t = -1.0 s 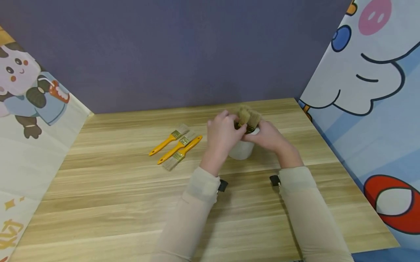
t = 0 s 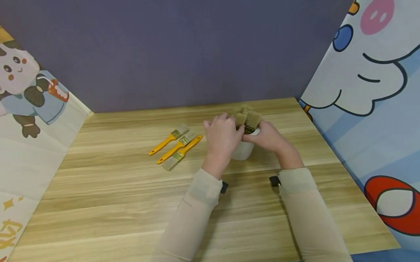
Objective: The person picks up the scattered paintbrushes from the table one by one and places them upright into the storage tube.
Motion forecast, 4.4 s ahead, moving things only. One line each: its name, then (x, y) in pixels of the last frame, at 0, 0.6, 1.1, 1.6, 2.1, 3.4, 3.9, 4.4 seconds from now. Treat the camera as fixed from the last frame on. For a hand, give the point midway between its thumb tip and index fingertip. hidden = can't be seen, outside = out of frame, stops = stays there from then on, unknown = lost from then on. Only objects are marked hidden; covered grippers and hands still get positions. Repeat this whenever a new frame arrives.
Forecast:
yellow-handled paintbrush: (182, 152) (182, 152) (182, 152) (183, 153) (187, 147) (234, 106) (239, 112) (240, 118)
left hand: (243, 127) (222, 120) (180, 150) (177, 164) (179, 146) (233, 98) (240, 103) (240, 116)

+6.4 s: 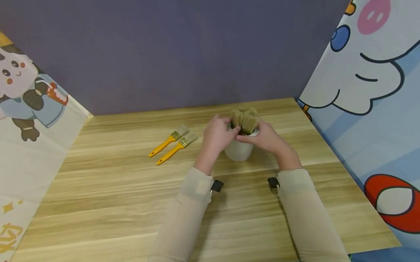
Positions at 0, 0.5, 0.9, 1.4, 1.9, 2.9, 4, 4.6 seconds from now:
yellow-handled paintbrush: (177, 148) (177, 148) (177, 148) (177, 148) (179, 148) (202, 108) (234, 122) (234, 123)
left hand: (237, 122) (235, 120) (238, 121) (231, 119) (189, 134) (204, 100) (238, 121) (236, 122)

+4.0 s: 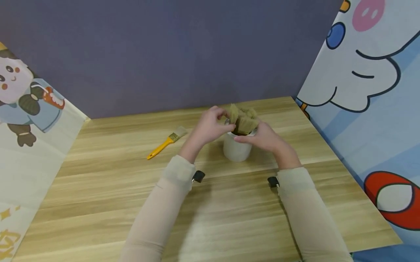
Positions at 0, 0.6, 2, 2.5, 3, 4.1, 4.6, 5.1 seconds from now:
left hand: (235, 121) (233, 122) (182, 126) (177, 136) stops

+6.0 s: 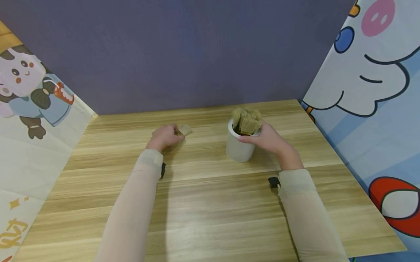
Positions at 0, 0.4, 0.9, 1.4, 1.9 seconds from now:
yellow-handled paintbrush: (173, 139) (173, 139) (173, 139) (174, 138) (209, 98)
left hand: (182, 135) (181, 134) (182, 134) (181, 134) (210, 94)

